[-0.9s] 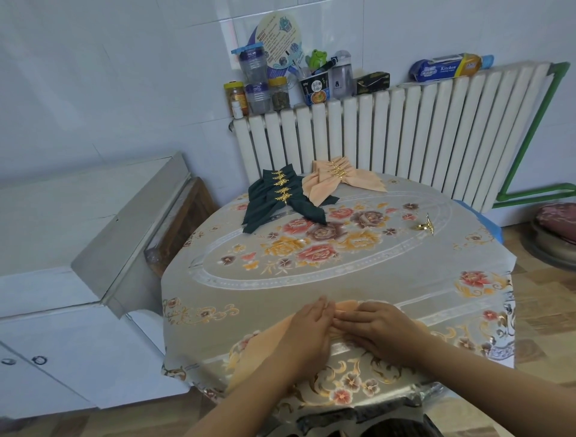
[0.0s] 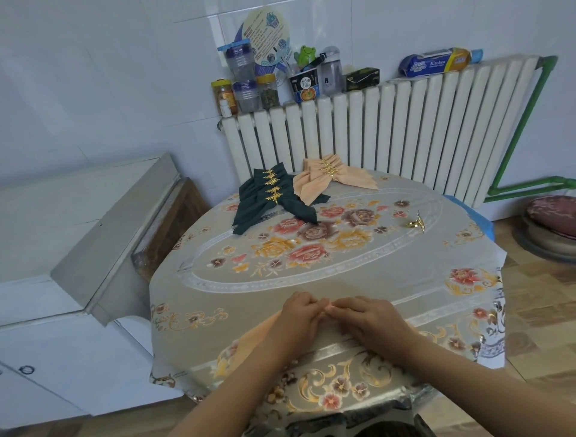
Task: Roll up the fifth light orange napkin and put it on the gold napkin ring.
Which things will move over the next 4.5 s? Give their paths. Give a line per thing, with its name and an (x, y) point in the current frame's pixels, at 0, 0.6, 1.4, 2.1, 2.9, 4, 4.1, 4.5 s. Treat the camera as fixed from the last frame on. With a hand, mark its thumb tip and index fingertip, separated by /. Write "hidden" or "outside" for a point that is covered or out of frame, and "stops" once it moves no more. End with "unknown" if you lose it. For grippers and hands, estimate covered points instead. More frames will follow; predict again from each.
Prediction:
light orange cloth napkin: (317, 315) (335, 244) (320, 240) (306, 260) (311, 309) (323, 327) stops
gold napkin ring: (415, 223) (417, 220) (432, 228) (390, 271) (360, 305) (349, 324) (346, 324) (329, 322)
left hand: (325, 310)/(331, 299) (346, 243)/(347, 240) (325, 247)/(330, 236) (322, 265)/(329, 250) (333, 309)/(336, 289) (364, 337)/(353, 308) (361, 336)/(350, 310) (337, 335)/(323, 292)
right hand: (341, 317)/(326, 308) (414, 224)/(433, 218) (418, 247)/(415, 232) (378, 291)/(372, 271) (351, 319)/(346, 297) (356, 337)/(357, 316) (357, 336)/(361, 317) (352, 334)/(346, 300)

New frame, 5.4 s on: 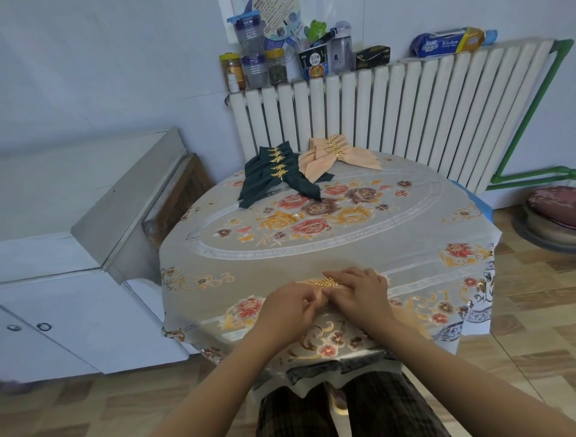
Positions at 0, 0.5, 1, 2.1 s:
light orange cloth napkin: (324, 290) (326, 293) (331, 299) (351, 176)
gold napkin ring: (326, 283) (328, 287) (331, 294) (354, 172)
left hand: (321, 292)/(316, 303) (327, 290)/(310, 308) (342, 300)/(340, 274) (338, 173)/(329, 168)
right hand: (325, 286)/(321, 270) (353, 274)/(351, 260) (355, 268)/(355, 277) (376, 166)/(380, 168)

